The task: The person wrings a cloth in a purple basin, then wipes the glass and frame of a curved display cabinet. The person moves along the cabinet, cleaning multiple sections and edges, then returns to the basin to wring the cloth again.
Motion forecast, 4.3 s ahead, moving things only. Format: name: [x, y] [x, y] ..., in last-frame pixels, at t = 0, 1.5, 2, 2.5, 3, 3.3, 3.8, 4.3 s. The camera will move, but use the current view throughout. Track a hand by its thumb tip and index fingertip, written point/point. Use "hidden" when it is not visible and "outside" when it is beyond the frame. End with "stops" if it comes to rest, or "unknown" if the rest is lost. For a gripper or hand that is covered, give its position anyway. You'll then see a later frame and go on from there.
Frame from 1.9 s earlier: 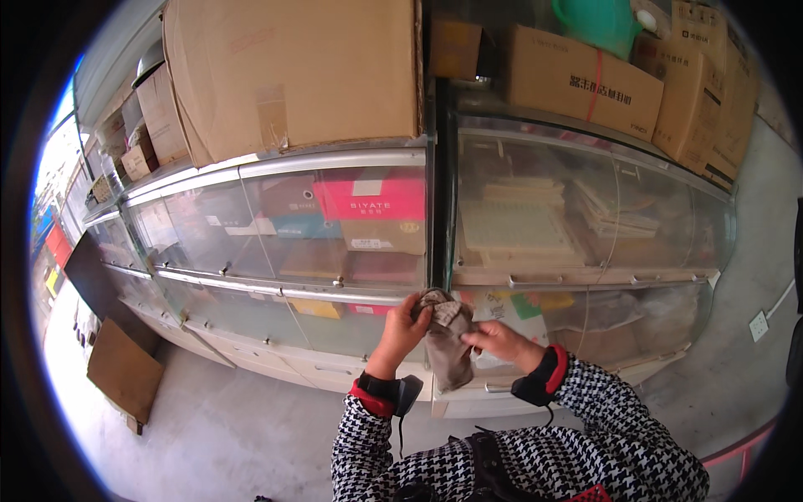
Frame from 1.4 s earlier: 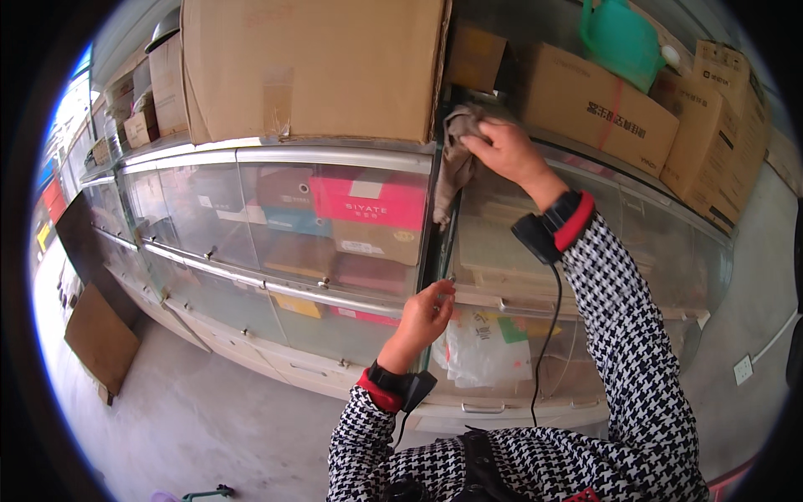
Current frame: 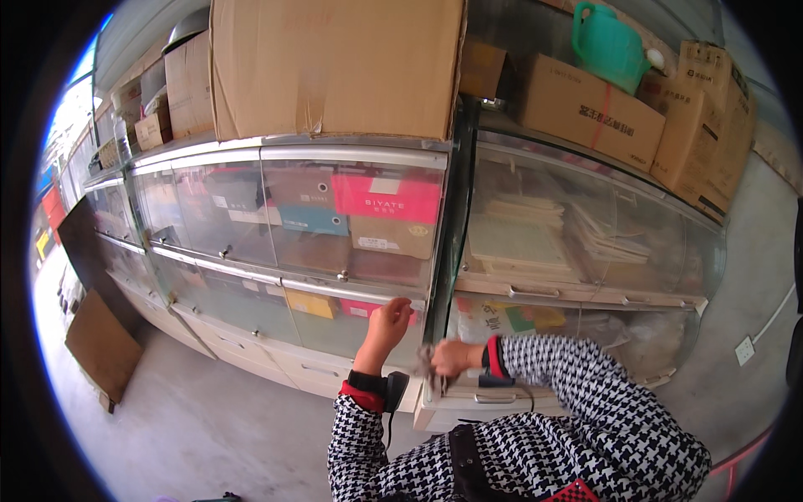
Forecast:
grey-brown cleaning cloth: [429, 366] [440, 238] [453, 136] [443, 151] [435, 279] [433, 280] [438, 373] [487, 256]
left hand: [407, 306]/[408, 300] [411, 258]/[409, 253] [391, 280]/[393, 276] [387, 276]/[390, 273] [410, 284]/[414, 284] [423, 281]/[422, 275] [428, 245]/[426, 233] [428, 240]/[427, 228]
right hand: [441, 366]/[445, 363] [444, 239]/[435, 231] [464, 135]/[443, 135] [449, 167]/[436, 161] [432, 284]/[432, 274] [427, 292]/[426, 288] [443, 349]/[438, 355] [492, 241]/[485, 241]

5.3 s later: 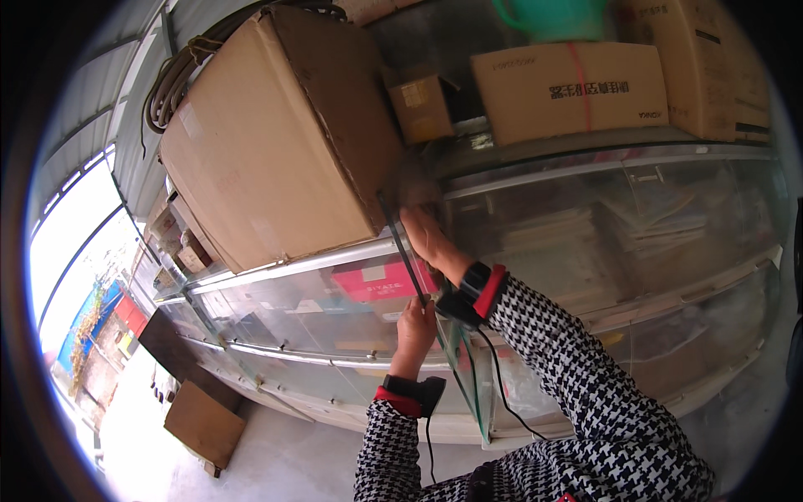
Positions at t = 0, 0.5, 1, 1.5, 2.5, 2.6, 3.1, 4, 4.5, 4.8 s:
grey-brown cleaning cloth: [419, 196] [413, 163] [456, 163] [474, 227] [533, 242] [543, 218] [666, 164] [657, 154] [672, 152] [676, 155]
left hand: [431, 303]/[426, 300] [431, 281]/[404, 266] [430, 280]/[407, 265] [429, 277]/[407, 264] [426, 279]/[403, 263] [423, 280]/[401, 264] [427, 322]/[434, 303] [531, 318]/[569, 330] [621, 390]/[639, 379] [632, 375]/[650, 362]
right hand: [400, 214]/[403, 213] [390, 175]/[387, 171] [433, 165]/[446, 173] [445, 258]/[447, 242] [549, 216]/[546, 223] [564, 186]/[560, 194] [673, 125]/[681, 126] [649, 129]/[650, 127] [660, 135]/[662, 137] [665, 136]/[662, 135]

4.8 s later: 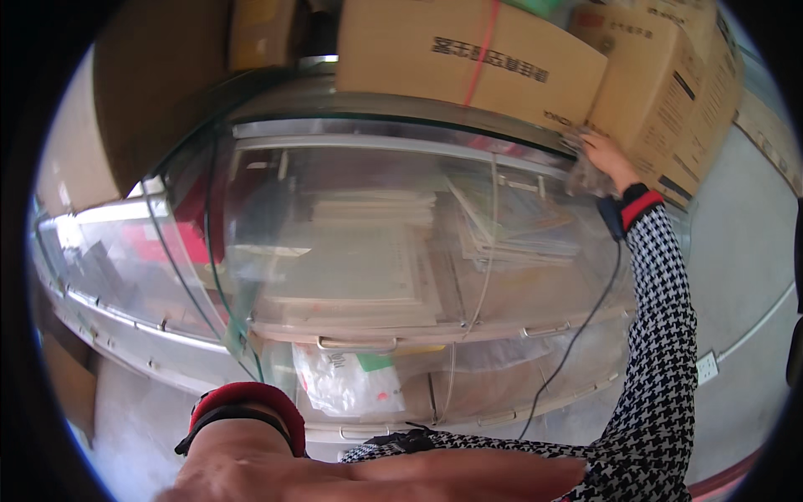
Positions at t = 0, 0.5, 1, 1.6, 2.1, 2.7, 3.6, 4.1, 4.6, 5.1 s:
grey-brown cleaning cloth: [583, 163] [533, 157] [493, 143] [359, 127] [343, 99] [327, 92] [308, 83] [280, 125] [237, 433] [273, 462]
right hand: [577, 139]/[573, 137] [532, 128]/[526, 124] [484, 118]/[485, 123] [332, 100]/[335, 102] [311, 100]/[328, 96] [317, 93]/[331, 91] [299, 98]/[307, 98] [263, 121]/[255, 120] [241, 405]/[237, 405] [280, 445]/[269, 448]

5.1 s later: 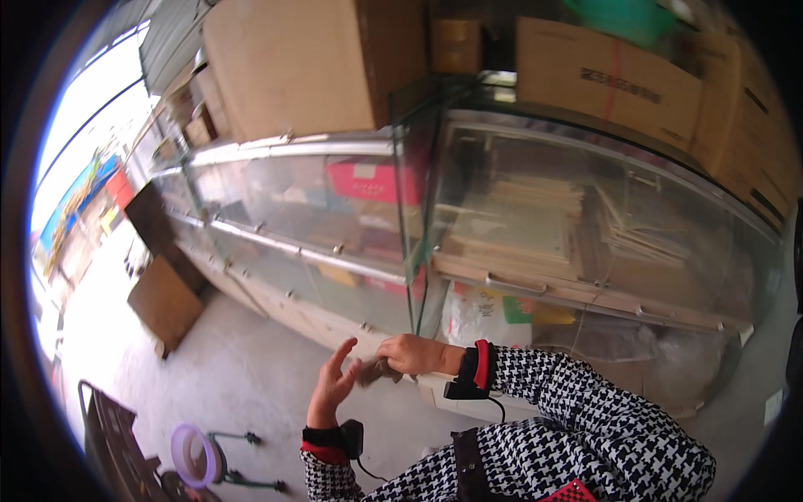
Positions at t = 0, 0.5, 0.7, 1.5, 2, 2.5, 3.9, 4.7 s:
grey-brown cleaning cloth: [378, 370] [404, 336] [420, 342] [688, 167] [701, 196] [608, 157] [413, 174] [461, 106]
left hand: [360, 361]/[353, 341] [388, 327]/[395, 311] [416, 330]/[416, 307] [415, 228]/[407, 208] [405, 235]/[398, 213] [415, 232]/[403, 206] [409, 242]/[396, 211] [357, 305]/[359, 291]
right hand: [392, 358]/[380, 358] [418, 334]/[420, 296] [424, 344]/[426, 309] [677, 168]/[676, 161] [717, 217]/[713, 204] [634, 164]/[632, 157] [421, 154]/[410, 146] [478, 91]/[475, 91]

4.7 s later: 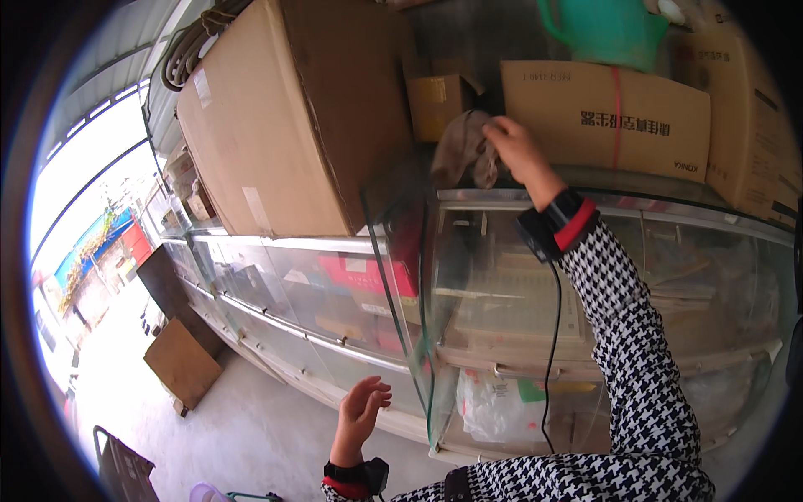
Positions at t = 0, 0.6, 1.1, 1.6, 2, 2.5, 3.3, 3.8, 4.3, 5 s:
grey-brown cleaning cloth: [464, 151] [411, 221] [400, 394] [355, 479] outside outside outside outside outside outside
left hand: [380, 390]/[381, 374] [422, 352]/[417, 324] [398, 412]/[401, 400] [354, 500]/[353, 486] outside outside outside outside outside outside
right hand: [480, 130]/[477, 130] [440, 214]/[428, 203] [420, 370]/[405, 363] [364, 453]/[355, 453] [278, 499]/[276, 494] [221, 478]/[226, 480] [158, 467]/[164, 472] [181, 492]/[186, 495] outside outside

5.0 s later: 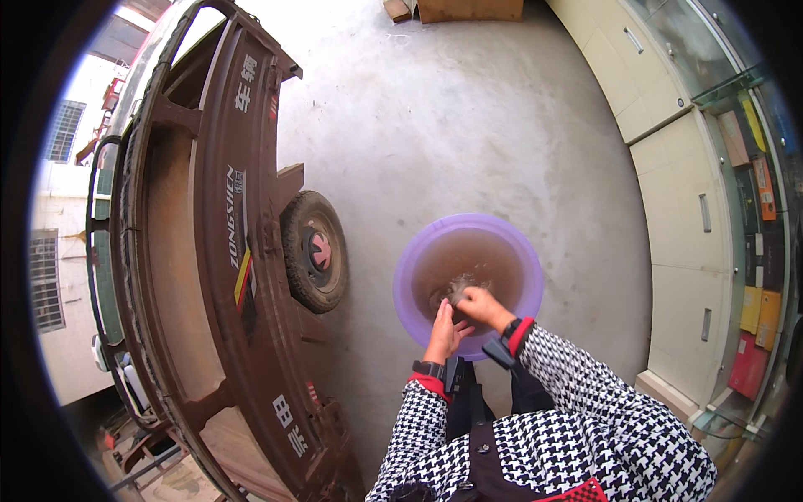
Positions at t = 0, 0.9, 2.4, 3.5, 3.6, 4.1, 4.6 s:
grey-brown cleaning cloth: [459, 299] [458, 297] [444, 306] [458, 297] [456, 299] [465, 290] [463, 287]
left hand: [448, 305]/[449, 302] [444, 303]/[442, 299] [435, 293]/[458, 294] [449, 288]/[455, 281] [454, 290]/[461, 284] [451, 299]/[445, 290] [457, 286]/[462, 279]
right hand: [462, 303]/[465, 302] [475, 291]/[474, 283] [444, 319]/[450, 314] [458, 317]/[459, 313] [457, 320]/[458, 315] [478, 271]/[481, 259] [459, 298]/[459, 294]

